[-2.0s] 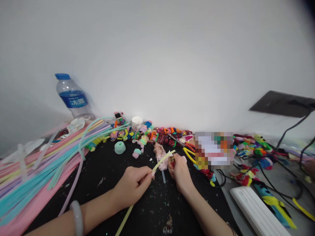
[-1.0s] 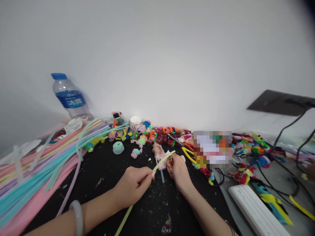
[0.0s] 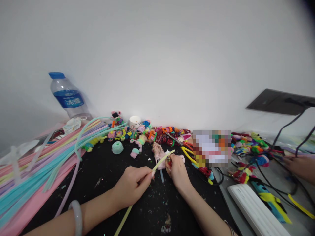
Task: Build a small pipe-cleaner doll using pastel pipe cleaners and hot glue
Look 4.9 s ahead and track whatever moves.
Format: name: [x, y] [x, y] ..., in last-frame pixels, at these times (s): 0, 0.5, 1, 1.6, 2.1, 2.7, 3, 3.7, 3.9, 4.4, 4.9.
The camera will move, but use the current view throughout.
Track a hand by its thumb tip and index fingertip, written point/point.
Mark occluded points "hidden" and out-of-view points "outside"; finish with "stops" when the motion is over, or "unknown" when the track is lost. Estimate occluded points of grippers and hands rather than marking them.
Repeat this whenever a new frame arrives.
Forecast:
right hand: [168, 155]/[168, 167] [172, 153]/[171, 166] stops

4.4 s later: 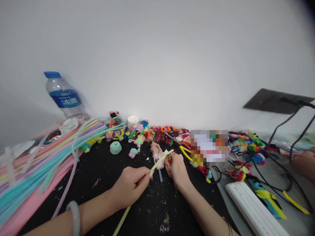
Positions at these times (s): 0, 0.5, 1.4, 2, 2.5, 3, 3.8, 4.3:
pale yellow pipe cleaner: [152, 170] [152, 171] [152, 171] [151, 170] [139, 175] [144, 180] [141, 170] [143, 179]
red lighter: [169, 159] [170, 159] [172, 160] [173, 159] [172, 162] [173, 165] [174, 162] [169, 169]
left hand: [149, 174]/[150, 182] [150, 174]/[150, 183] [150, 175]/[150, 183] [150, 174]/[150, 182] [147, 161]/[150, 169] [151, 168]/[151, 180] [151, 164]/[149, 174] [155, 176]/[148, 186]
right hand: [170, 152]/[171, 165] [172, 152]/[172, 164] [173, 151]/[173, 165] [173, 151]/[172, 165] [173, 155]/[170, 169] [160, 162]/[159, 161] [178, 153]/[165, 165] [153, 168]/[154, 168]

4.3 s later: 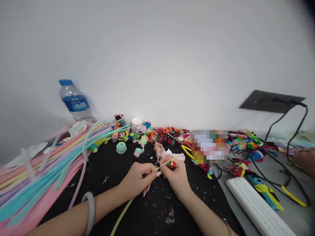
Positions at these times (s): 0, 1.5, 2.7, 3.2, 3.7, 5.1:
pale yellow pipe cleaner: [149, 174] [149, 170] [151, 171] [152, 171] [154, 173] [149, 166]
left hand: [160, 172]/[153, 181] [155, 166]/[150, 174] [157, 168]/[151, 177] [154, 167]/[151, 177] [156, 171]/[154, 180] [155, 161]/[156, 168]
right hand: [158, 164]/[159, 165] [161, 160]/[162, 166] [164, 156]/[162, 158] [175, 150]/[171, 167] stops

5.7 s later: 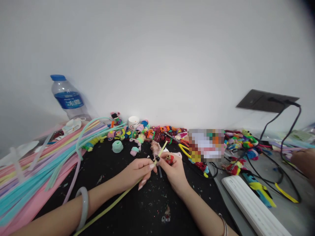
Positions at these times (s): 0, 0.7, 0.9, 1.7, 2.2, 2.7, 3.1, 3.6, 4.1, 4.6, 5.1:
left hand: [156, 164]/[155, 173] [155, 166]/[155, 174] [156, 165]/[154, 175] [151, 165]/[153, 174] [151, 171]/[155, 173] stops
right hand: [158, 158]/[158, 160] [159, 158]/[162, 164] [159, 158]/[159, 162] [170, 151]/[167, 165] [167, 150]/[167, 165] [166, 151]/[167, 166] [167, 151]/[168, 164] [167, 153]/[167, 165] [168, 152]/[167, 164] [166, 153]/[166, 165] [164, 154]/[166, 166]

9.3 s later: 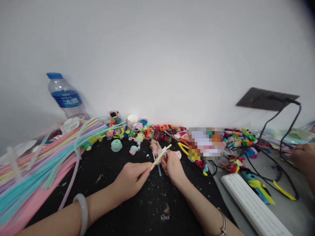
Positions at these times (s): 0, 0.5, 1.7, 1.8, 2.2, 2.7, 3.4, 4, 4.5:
pale yellow pipe cleaner: [150, 168] [150, 168] [149, 168] [147, 166] [139, 161] [138, 161] [141, 171] [162, 163] [163, 166]
red lighter: [165, 157] [165, 157] [168, 156] [169, 157] [174, 152] [177, 167] [185, 171] stops
small pink and mint pipe-cleaner doll body: [133, 150] [133, 150] [133, 150] [133, 150] [133, 150] [133, 150] [133, 150] [135, 149] [140, 154]
left hand: [150, 168]/[154, 170] [150, 168]/[155, 170] [150, 166]/[153, 169] [149, 163]/[152, 168] [145, 153]/[149, 154] [145, 152]/[148, 156] [144, 159]/[147, 164] [134, 152]/[137, 147] [139, 160]/[140, 149]
right hand: [164, 153]/[165, 163] [167, 151]/[166, 163] [170, 148]/[167, 162] [172, 147]/[167, 162] [168, 152]/[170, 153] [180, 170]/[176, 169] [152, 152]/[149, 162] [158, 157]/[152, 159] [158, 158]/[153, 161]

